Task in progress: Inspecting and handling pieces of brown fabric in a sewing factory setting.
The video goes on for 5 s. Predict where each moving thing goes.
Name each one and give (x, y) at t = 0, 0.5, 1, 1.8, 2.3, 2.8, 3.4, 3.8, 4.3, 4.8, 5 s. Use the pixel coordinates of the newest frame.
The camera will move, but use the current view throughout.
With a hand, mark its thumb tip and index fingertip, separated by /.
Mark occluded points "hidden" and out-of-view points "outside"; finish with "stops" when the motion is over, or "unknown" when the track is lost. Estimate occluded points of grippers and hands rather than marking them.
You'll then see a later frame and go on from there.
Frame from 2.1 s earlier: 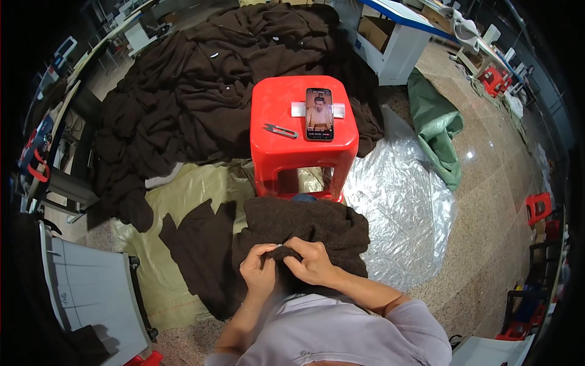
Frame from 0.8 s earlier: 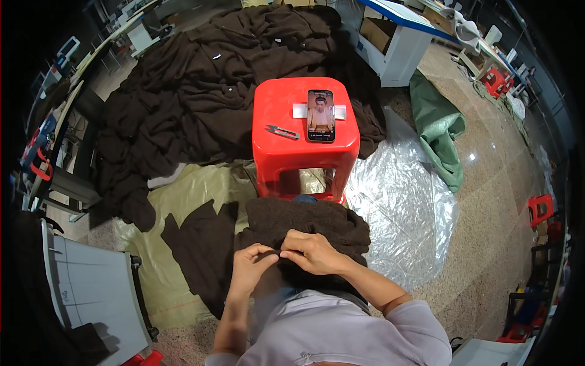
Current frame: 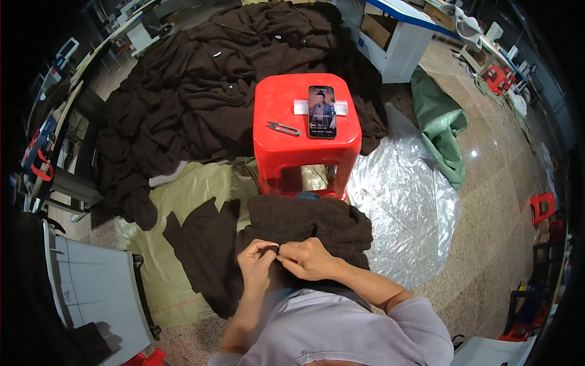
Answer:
brown knit cardigan: (308, 229) (303, 237) (304, 238) (309, 235) (306, 222) (300, 238) (306, 230) (306, 219) (301, 236) stops
left hand: (275, 250)/(276, 246) (258, 250)/(260, 242) (251, 224)/(255, 220) (282, 241)/(281, 235) (279, 239)/(276, 235) (259, 238)/(258, 233) (286, 246)/(284, 240) (285, 241)/(286, 236) (268, 233)/(271, 227) (239, 231)/(246, 226) (262, 231)/(263, 228)
right hand: (282, 259)/(289, 258) (321, 236)/(317, 227) (347, 213)/(346, 203) (297, 243)/(292, 234) (289, 243)/(296, 241) (319, 225)/(315, 215) (295, 238)/(300, 237) (289, 240)/(294, 239) (299, 244)/(301, 235) (352, 220)/(348, 210) (341, 228)/(336, 218)

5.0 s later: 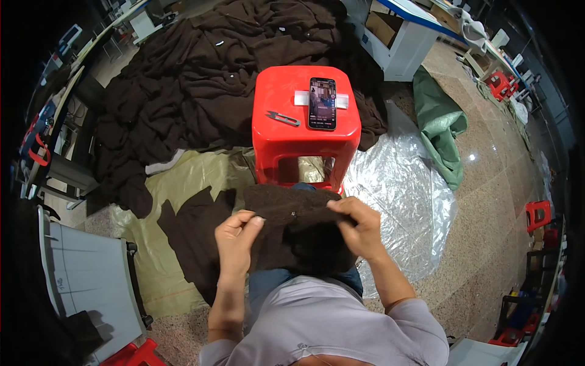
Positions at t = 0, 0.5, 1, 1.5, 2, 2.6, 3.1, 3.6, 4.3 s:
brown knit cardigan: (297, 229) (302, 214) (299, 215) (299, 214) (296, 229) (303, 217) (301, 215) (296, 231) (303, 215)
left hand: (257, 220)/(258, 217) (279, 233)/(278, 226) (281, 245)/(282, 241) (279, 234)/(280, 229) (249, 231)/(250, 227) (280, 236)/(278, 230) (271, 236)/(275, 227) (246, 230)/(251, 224) (284, 231)/(286, 227)
right hand: (337, 220)/(333, 209) (295, 240)/(293, 237) (298, 252)/(295, 242) (291, 242)/(296, 238) (326, 215)/(322, 205) (285, 234)/(289, 231) (281, 243)/(288, 243) (332, 228)/(327, 216) (307, 245)/(299, 238)

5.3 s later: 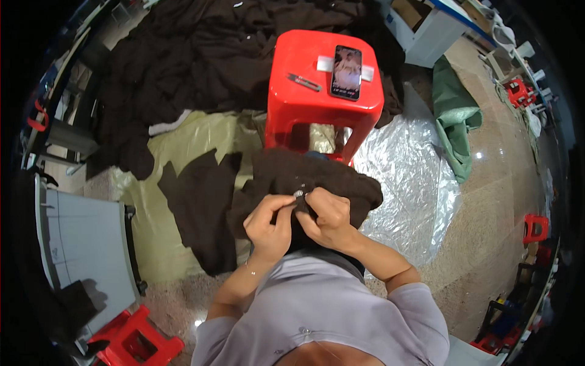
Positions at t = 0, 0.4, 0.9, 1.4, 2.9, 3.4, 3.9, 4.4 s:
brown knit cardigan: (306, 183) (303, 183) (375, 180) (479, 233) hidden hidden hidden hidden
brown knit cardigan: (203, 206) (203, 206) (203, 206) (203, 206) (203, 206) (200, 216) (177, 212) (196, 213)
left hand: (286, 200)/(288, 198) (288, 197)/(298, 185) (297, 220)/(304, 203) (313, 236)/(314, 226) (237, 239)/(234, 238) (225, 268)/(226, 280) (201, 222)/(198, 222) (204, 225)/(202, 210)
right hand: (301, 207)/(309, 206) (304, 204)/(303, 185) (514, 199)/(516, 187) (546, 254)/(550, 240) (345, 206)/(347, 193) (347, 203)/(350, 190) (268, 221)/(258, 201) (222, 239)/(216, 232)

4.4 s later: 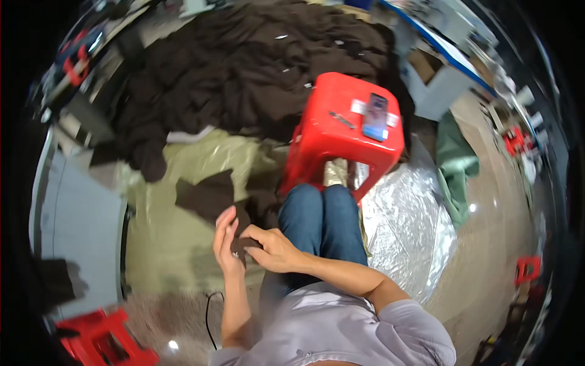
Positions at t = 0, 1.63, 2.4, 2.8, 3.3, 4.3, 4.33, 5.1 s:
brown knit cardigan: (229, 215) (424, 250) (436, 244) (348, 239) (360, 234) (360, 227) (360, 227) (349, 241)
left hand: (235, 228)/(234, 213) (322, 266)/(335, 257) (406, 235)/(400, 230) (322, 219)/(325, 210) (305, 220)/(307, 211) (314, 221)/(318, 219) (314, 221)/(318, 219) (314, 234)/(314, 227)
right hand: (251, 245)/(246, 237) (550, 276)/(549, 274) (540, 261)/(542, 262) (342, 285)/(331, 283) (326, 234)/(323, 225) (328, 232)/(329, 224) (328, 232)/(329, 224) (327, 238)/(328, 231)

